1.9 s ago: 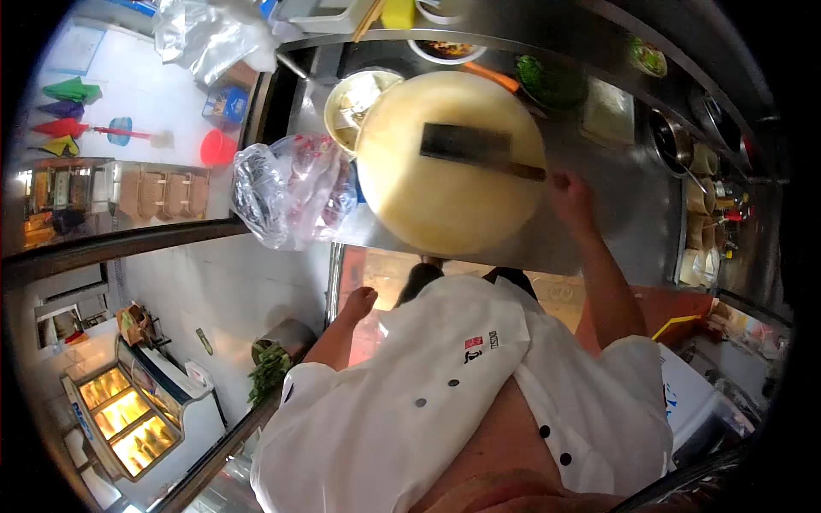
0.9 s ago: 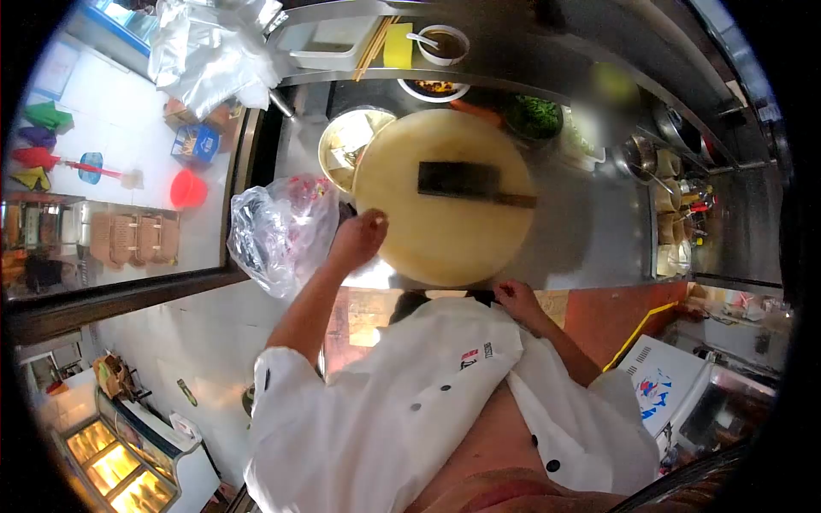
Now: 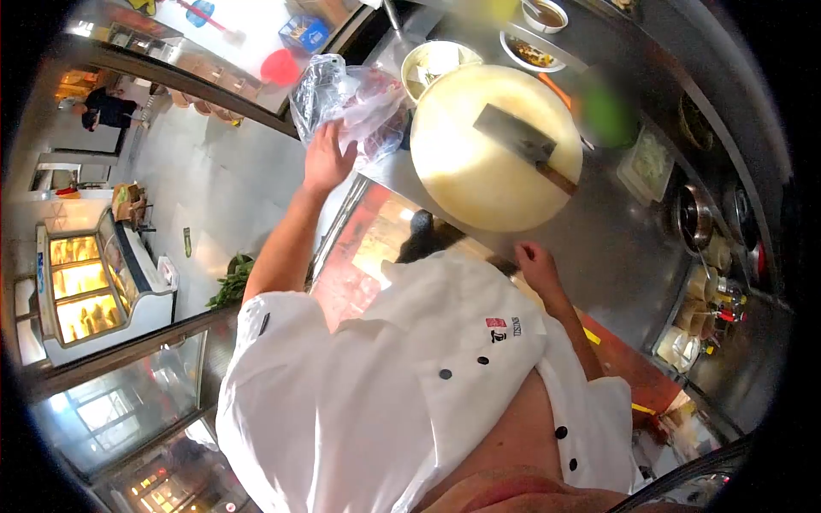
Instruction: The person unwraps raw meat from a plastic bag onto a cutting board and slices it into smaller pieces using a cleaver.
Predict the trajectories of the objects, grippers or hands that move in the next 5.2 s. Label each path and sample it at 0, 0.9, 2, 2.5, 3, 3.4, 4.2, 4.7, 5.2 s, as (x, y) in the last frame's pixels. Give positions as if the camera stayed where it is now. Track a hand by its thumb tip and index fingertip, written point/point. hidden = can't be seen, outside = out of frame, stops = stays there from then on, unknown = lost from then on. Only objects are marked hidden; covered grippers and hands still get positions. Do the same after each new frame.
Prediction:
cleaver with wooden handle: (521, 140) (521, 140) (521, 140) (521, 140) (521, 140) (521, 140) (521, 140) (521, 142) (549, 185)
large piece of raw red meat: (369, 109) (372, 109) (296, 77) (285, 77) (419, 127) (400, 163) (373, 148) (426, 135) (481, 113)
small clear plastic bag: hidden (371, 108) (269, 80) (257, 76) (393, 121) (376, 159) (365, 150) (409, 131) (475, 96)
large clear plastic bag with red print: (346, 105) (337, 108) (366, 110) (348, 80) stops
left hand: (355, 144)/(343, 120) (367, 115)/(353, 91) (230, 80)/(235, 58) (223, 87)/(225, 60) (377, 105)/(388, 104) (353, 137)/(366, 133) (352, 139)/(358, 136) (400, 112)/(406, 114) (489, 75)/(489, 82)
right hand: (519, 248)/(519, 248) (386, 159)/(395, 160) (386, 128)/(388, 137) (412, 119)/(409, 125) (505, 204)/(511, 198) (498, 200)/(499, 201) (480, 93)/(483, 93) (550, 185)/(551, 159) (557, 217)/(564, 216)

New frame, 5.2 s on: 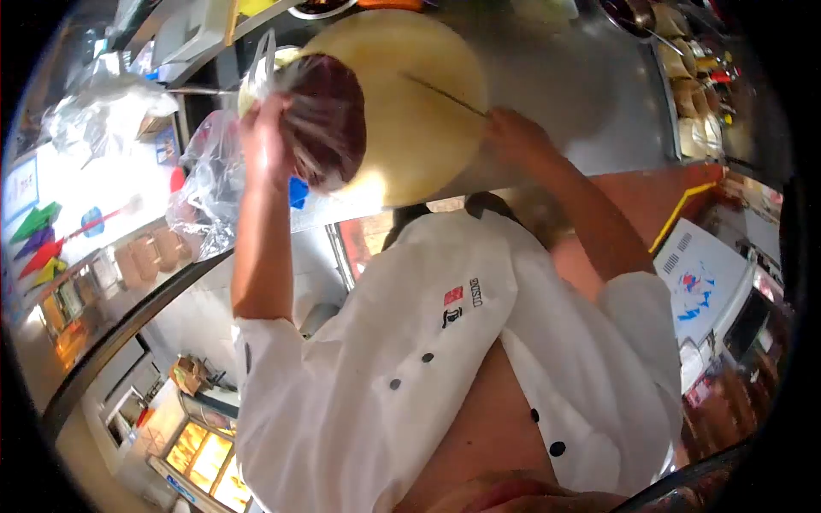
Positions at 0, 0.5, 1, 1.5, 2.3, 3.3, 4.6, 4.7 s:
cleaver with wooden handle: (454, 100) (518, 130) (460, 122) (372, 148) (468, 195) (318, 180) (247, 143) (247, 153)
large piece of raw red meat: (322, 118) (397, 47) (379, 51) stops
small clear plastic bag: (303, 109) (386, 36) (374, 49) stops
left hand: (281, 96)/(291, 97) (376, 21)/(351, 4) (300, 245)/(296, 238) (297, 271)/(299, 267) (306, 317)/(309, 313) (270, 299)/(274, 295) (268, 299)/(268, 306) (264, 303)/(263, 310)
right hand: (486, 129)/(492, 119) (533, 164)/(533, 171) (471, 158)/(484, 154) (376, 181)/(390, 183) (465, 229)/(470, 236) (314, 214)/(322, 217) (257, 188)/(254, 166) (257, 197)/(252, 175)

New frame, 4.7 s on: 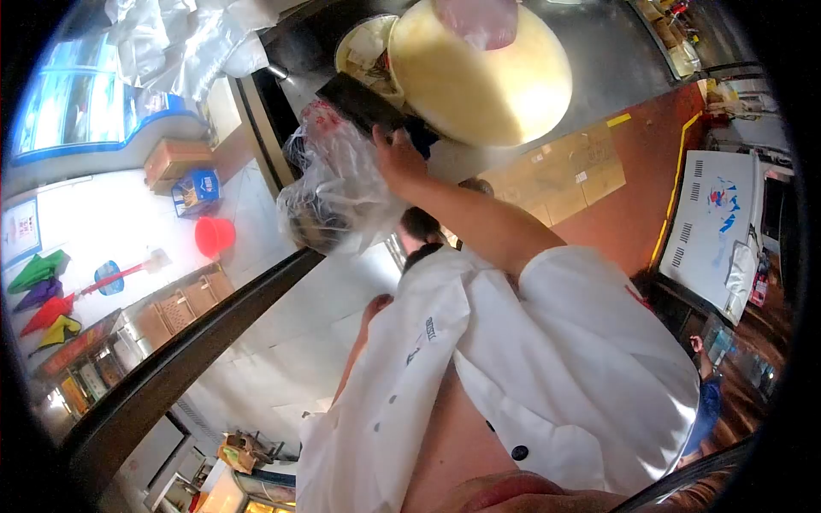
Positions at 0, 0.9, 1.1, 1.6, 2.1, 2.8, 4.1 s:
cleaver with wooden handle: (363, 108) (403, 56) (417, 68) (444, 79) (394, 85) (542, 100) (483, 37)
large clear plastic bag with red print: (339, 180) (339, 180) (339, 180) (339, 162) (317, 154) (309, 139) (288, 161)
blue cloth: (419, 139) (419, 139) (419, 139) (419, 139) (419, 139) (419, 139) (434, 9)
left hand: (391, 300)/(391, 311) (380, 322)/(382, 324) (391, 341)/(390, 343) (366, 199)/(366, 195) (348, 201)/(342, 192) (338, 171)/(337, 177) (431, 28)/(417, 5)
right hand: (385, 153)/(376, 127) (426, 69)/(435, 79) (440, 77)/(446, 84) (474, 108)/(470, 87) (431, 108)/(418, 89) (564, 143)/(562, 140) (508, 44)/(516, 60)

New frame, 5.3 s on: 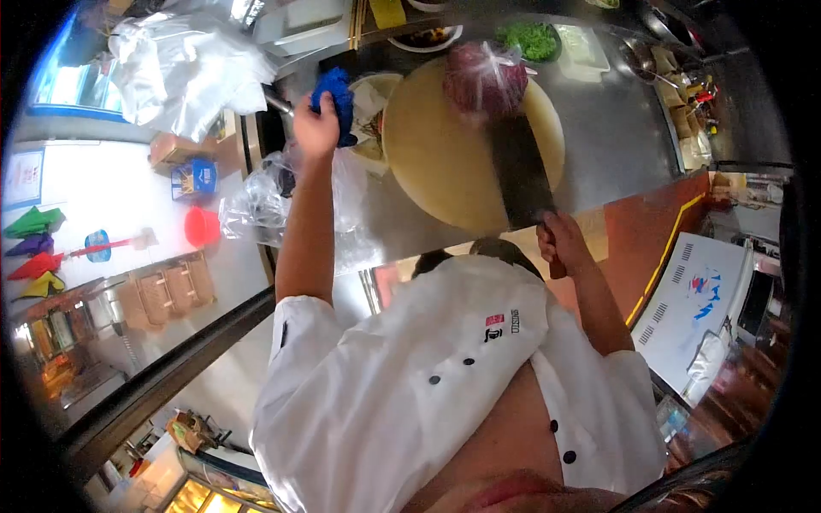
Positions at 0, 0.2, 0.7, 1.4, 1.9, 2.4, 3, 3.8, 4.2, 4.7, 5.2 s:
cleaver with wooden handle: (522, 177) (533, 179) (543, 173) (542, 192) (569, 175) (588, 142) (501, 93) stops
large piece of raw red meat: (485, 81) (485, 81) (485, 81) (485, 81) (490, 88) (501, 103) (525, 156) (516, 157) (514, 160) (528, 163) (512, 165)
small clear plastic bag: (488, 72) (488, 72) (488, 72) (488, 72) (492, 77) (502, 105) (524, 157) (512, 147) (507, 150) (527, 150) (493, 162)
blue cloth: (335, 105) (359, 137) (405, 233) (412, 216) stops
left hand: (327, 95)/(321, 96) (345, 128)/(344, 131) (387, 192)/(371, 189) (366, 141)/(359, 136) (503, 81)/(493, 54) (516, 118)/(522, 100) (533, 161)/(550, 142) (529, 108)/(530, 117) (524, 110)/(531, 117) (541, 168)/(528, 131) (486, 136)/(481, 121)
right hand: (544, 214)/(540, 219) (552, 214)/(553, 223) (563, 206)/(567, 211) (558, 227)/(560, 233) (582, 211)/(585, 212) (606, 176)/(608, 167) (538, 117)/(531, 98) (564, 146)/(563, 140) (529, 139)/(537, 145) (595, 120)/(578, 126) (530, 143)/(526, 127)

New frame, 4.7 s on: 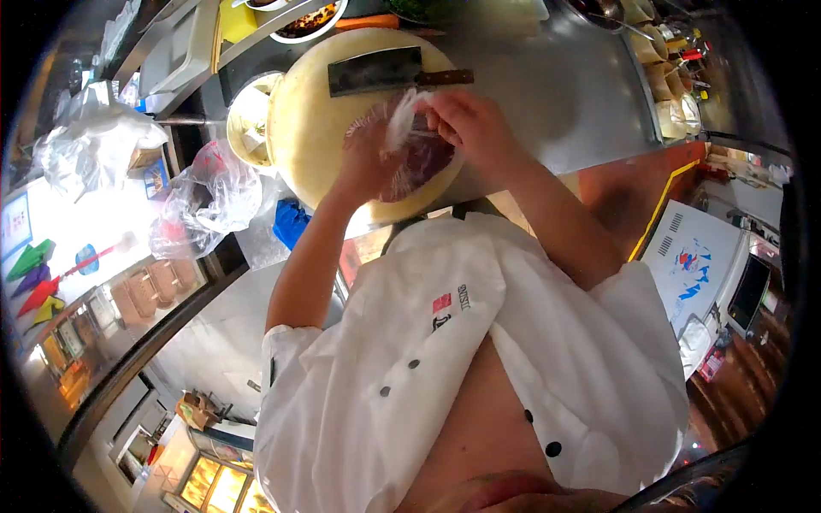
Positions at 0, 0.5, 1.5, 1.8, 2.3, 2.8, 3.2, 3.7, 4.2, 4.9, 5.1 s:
large piece of raw red meat: (408, 150) (399, 151) (396, 144) (399, 148) (395, 149) (408, 154) (407, 170) (419, 174) (373, 184) (362, 141) (361, 142)
small clear plastic bag: (402, 136) (370, 152) (393, 138) (398, 148) (391, 138) (398, 162) (401, 179) (422, 177) (466, 139) (587, 95) (579, 69)
left hand: (407, 161)/(388, 118) (315, 144)/(309, 129) (382, 151)/(385, 137) (379, 129)/(370, 111) (377, 127)/(374, 102) (399, 156)/(391, 131) (378, 175)/(367, 140) (398, 201)/(388, 168) (368, 211)/(324, 185) (346, 178)/(332, 182) (361, 209)/(350, 210)
right hand: (434, 101)/(419, 111) (393, 131)/(388, 113) (445, 102)/(461, 106) (454, 118)/(448, 131) (435, 102)/(425, 113) (439, 102)/(428, 122) (437, 128)/(434, 132) (452, 123)/(441, 132) (459, 146)/(459, 136) (618, 81)/(613, 79) (638, 65)/(633, 64)

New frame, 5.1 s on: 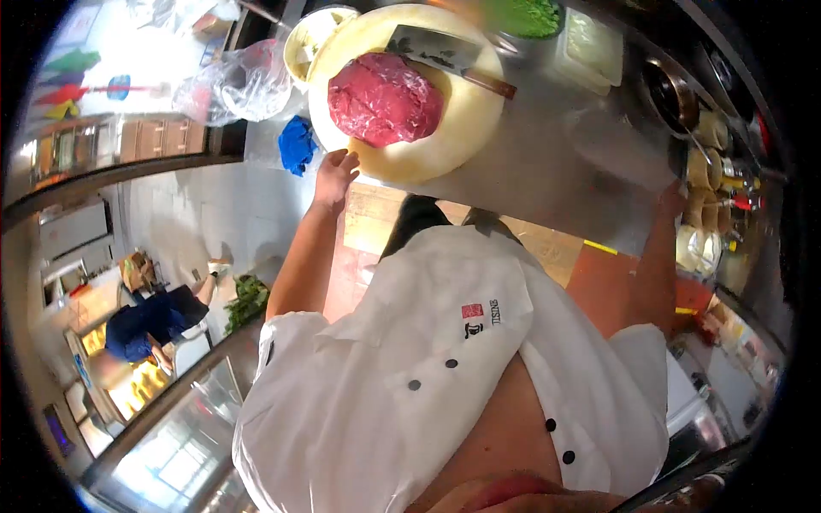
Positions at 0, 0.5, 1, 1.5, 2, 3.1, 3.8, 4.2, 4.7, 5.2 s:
cleaver with wooden handle: (443, 54) (443, 54) (449, 53) (464, 86) (438, 94) (424, 61) (382, 64) (382, 64) (399, 63) (409, 56)
left hand: (351, 152)/(345, 151) (356, 105)/(327, 97) (327, 107)/(320, 100) (346, 128)/(328, 107) (337, 128)/(317, 115) (387, 92)/(381, 73) (385, 92)/(386, 76) (384, 93)/(384, 74) (366, 79)/(358, 61) (371, 77)/(367, 57)
right hand: (683, 177)/(679, 174) (493, 95)/(486, 63) (487, 88)/(472, 63) (485, 134)/(503, 132) (460, 140)/(473, 143) (450, 98)/(464, 100) (407, 94)/(421, 92) (412, 95)/(424, 95) (422, 95)/(437, 93) (436, 91)/(452, 93)

